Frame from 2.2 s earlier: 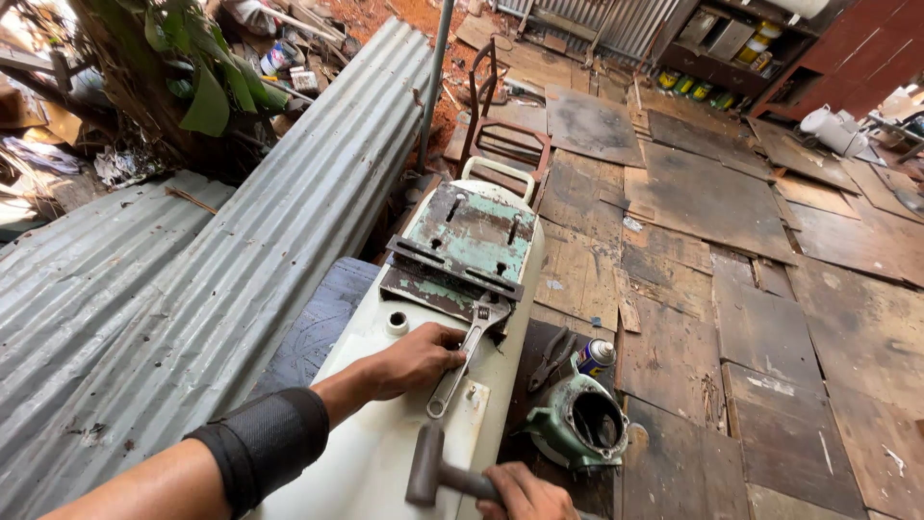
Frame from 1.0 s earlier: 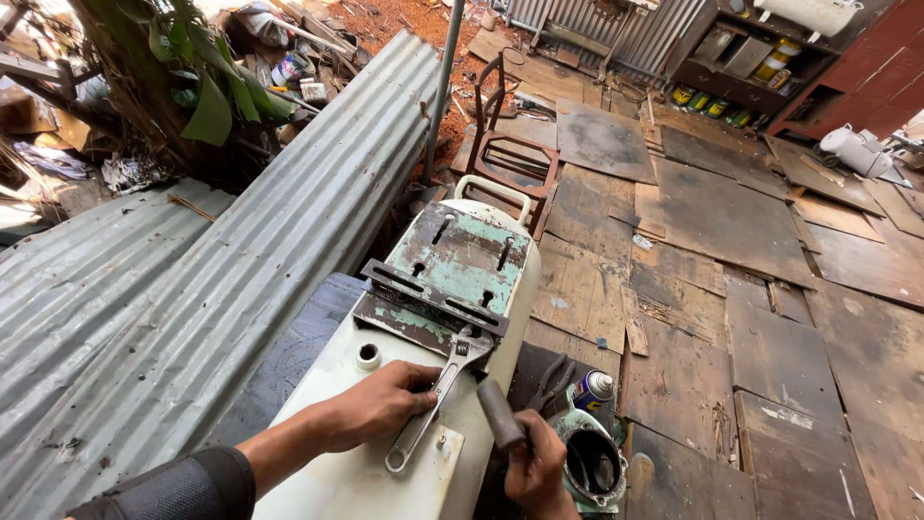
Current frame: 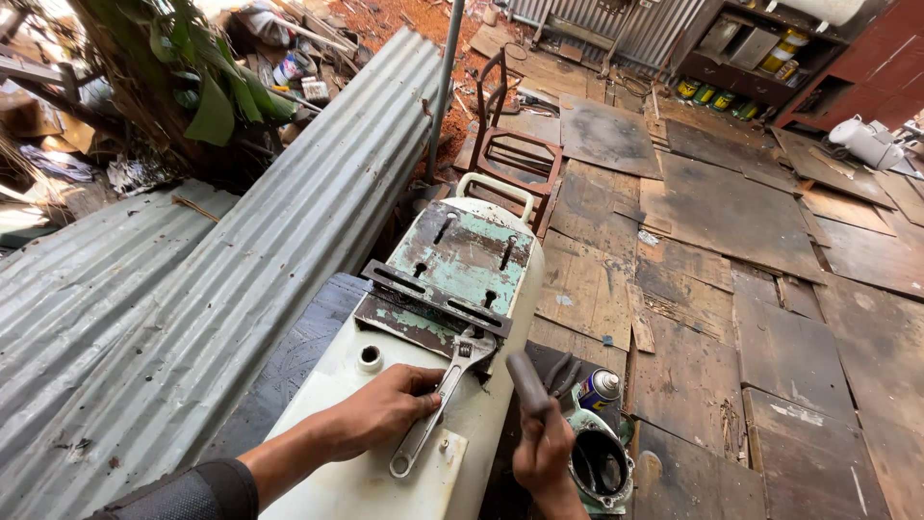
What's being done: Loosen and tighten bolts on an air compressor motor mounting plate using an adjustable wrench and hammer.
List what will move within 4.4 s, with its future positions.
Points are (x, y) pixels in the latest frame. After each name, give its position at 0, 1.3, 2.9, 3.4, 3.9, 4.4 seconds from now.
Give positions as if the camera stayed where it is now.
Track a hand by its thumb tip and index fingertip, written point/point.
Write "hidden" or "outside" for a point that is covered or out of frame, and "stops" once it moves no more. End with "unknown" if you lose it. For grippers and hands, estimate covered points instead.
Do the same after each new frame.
silver adjustable wrench: (440, 400) (430, 402) stops
small sledge hammer: (531, 397) (393, 373) (388, 387) (515, 399) hidden hidden
left hand: (445, 396)/(468, 392) (429, 403)/(450, 400) (429, 403)/(444, 405) (426, 403)/(446, 409) (428, 408)/(450, 412) (434, 403)/(456, 402)
right hand: (529, 412)/(528, 400) (496, 368)/(500, 340) (503, 379)/(505, 350) (558, 420)/(566, 389) unknown

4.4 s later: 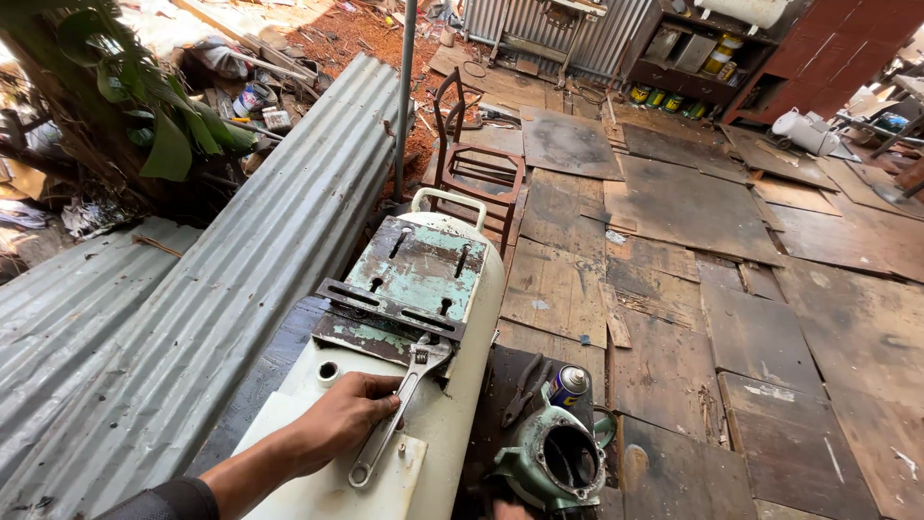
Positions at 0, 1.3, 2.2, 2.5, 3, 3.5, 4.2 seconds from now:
silver adjustable wrench: (397, 407) (444, 392) (537, 396) (567, 443) (526, 510) outside outside
small metal bolt: hidden hidden hidden (388, 431) outside outside outside
left hand: (403, 402)/(425, 399) (403, 401)/(413, 380) (398, 444)/(415, 430) (397, 446)/(408, 419) outside outside unknown
right hand: (484, 502)/(497, 472) (440, 485)/(446, 481) (593, 405)/(581, 413) (657, 457)/(638, 457) outside unknown

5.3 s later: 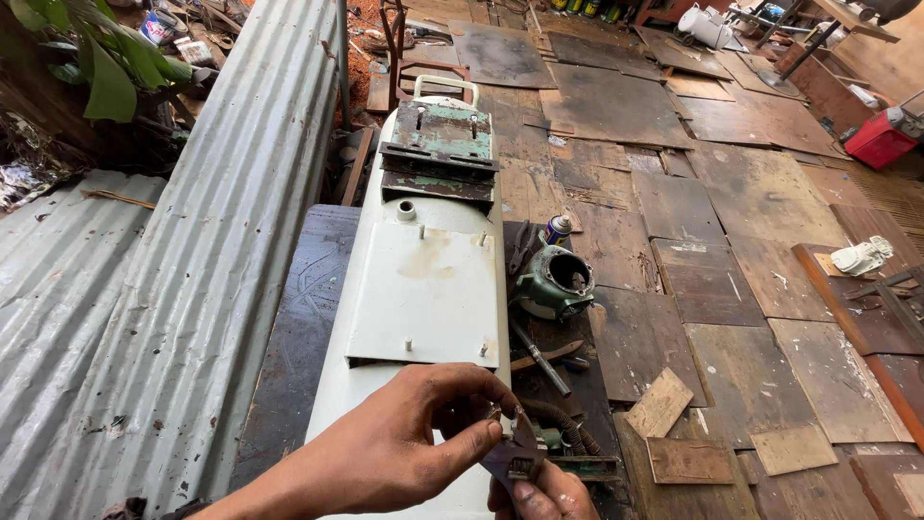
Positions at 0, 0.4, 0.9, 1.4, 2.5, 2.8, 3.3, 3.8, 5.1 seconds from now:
silver adjustable wrench: (520, 469) (519, 469) (534, 464) (561, 428) (523, 321) (504, 221) (484, 200) (482, 195) (477, 201)
small metal bolt: (498, 415) (500, 417) (519, 403) (593, 361) hidden hidden hidden hidden hidden
left hand: (502, 432)/(509, 423) (506, 433)/(510, 427) (538, 418)/(534, 409) (617, 370)/(603, 368) (501, 267)/(494, 274) (472, 191)/(460, 208) (449, 187)/(450, 193) (435, 223)/(427, 219) (441, 229)/(432, 236)
right hand: (531, 471)/(501, 455) (528, 473)/(500, 456) (516, 481)/(514, 440) (583, 404)/(557, 402) (533, 357)/(529, 328) (515, 240)/(514, 221) (495, 223)/(497, 212) (496, 218)/(497, 205) (485, 226)/(489, 183)

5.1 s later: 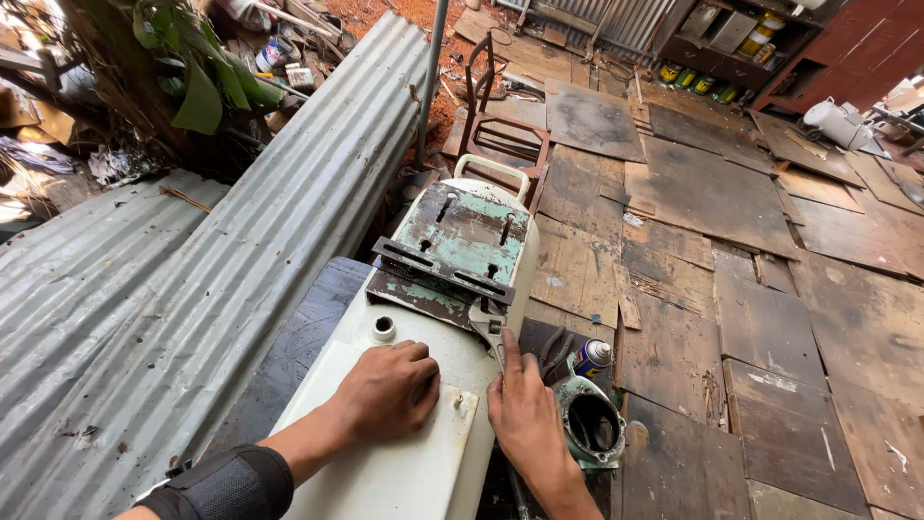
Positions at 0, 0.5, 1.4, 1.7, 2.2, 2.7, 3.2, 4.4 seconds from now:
silver adjustable wrench: (495, 344) (494, 341) (498, 334) (496, 332) (499, 330) (500, 332) (511, 328) (508, 370)
right hand: (497, 379)/(517, 324) (496, 372)/(506, 319) (503, 353)/(515, 347) (501, 361)/(512, 347) (503, 353)/(517, 336) (504, 353)/(518, 342) (521, 350)/(530, 328) (502, 410)/(516, 402)

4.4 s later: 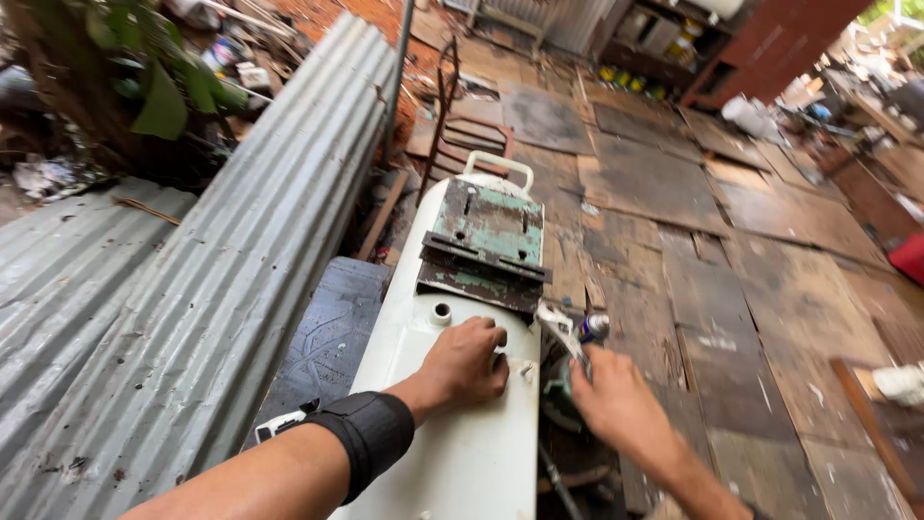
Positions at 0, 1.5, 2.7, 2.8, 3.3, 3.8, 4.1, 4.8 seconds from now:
silver adjustable wrench: (569, 339) (508, 305) (511, 318) (512, 316) (512, 313) stops
left hand: (500, 361)/(494, 353) (477, 361)/(465, 361) (469, 362)/(468, 353) (468, 362)/(467, 354) (468, 361)/(466, 355) (466, 352)/(468, 352) stops
right hand: (570, 373)/(577, 367) (489, 330)/(491, 334) (484, 342)/(493, 343) (483, 342)/(494, 342) (485, 341)/(495, 342) (494, 330)/(498, 332) (499, 334)/(508, 334) (504, 335)/(510, 339)

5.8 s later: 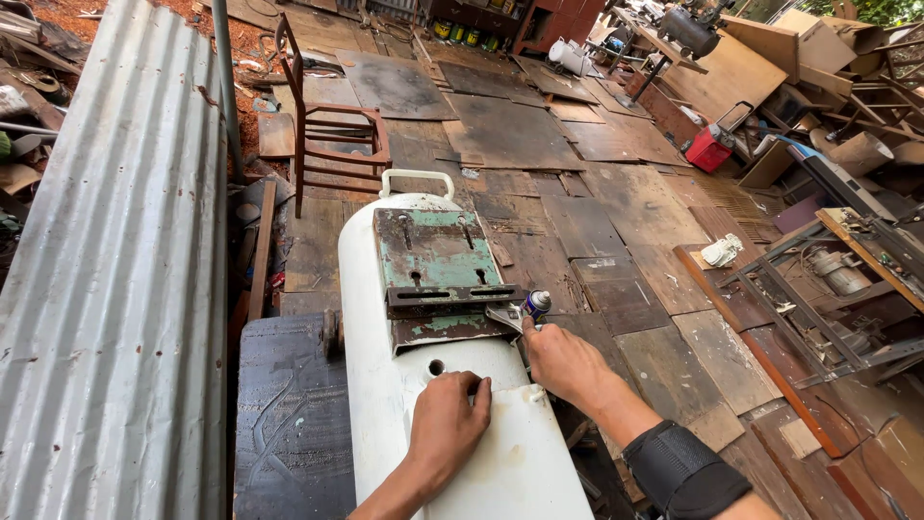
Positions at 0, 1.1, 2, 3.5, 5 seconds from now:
silver adjustable wrench: (517, 324) (548, 353) (502, 366) (520, 329) (535, 335)
left hand: (485, 382)/(479, 390) (482, 383)/(477, 392) (473, 361)/(476, 371) (498, 389)/(486, 359) (497, 403)/(486, 388)
right hand: (530, 337)/(531, 326) (556, 370)/(561, 360) (503, 348)/(486, 352) (518, 328)/(517, 330) (539, 350)/(537, 323)

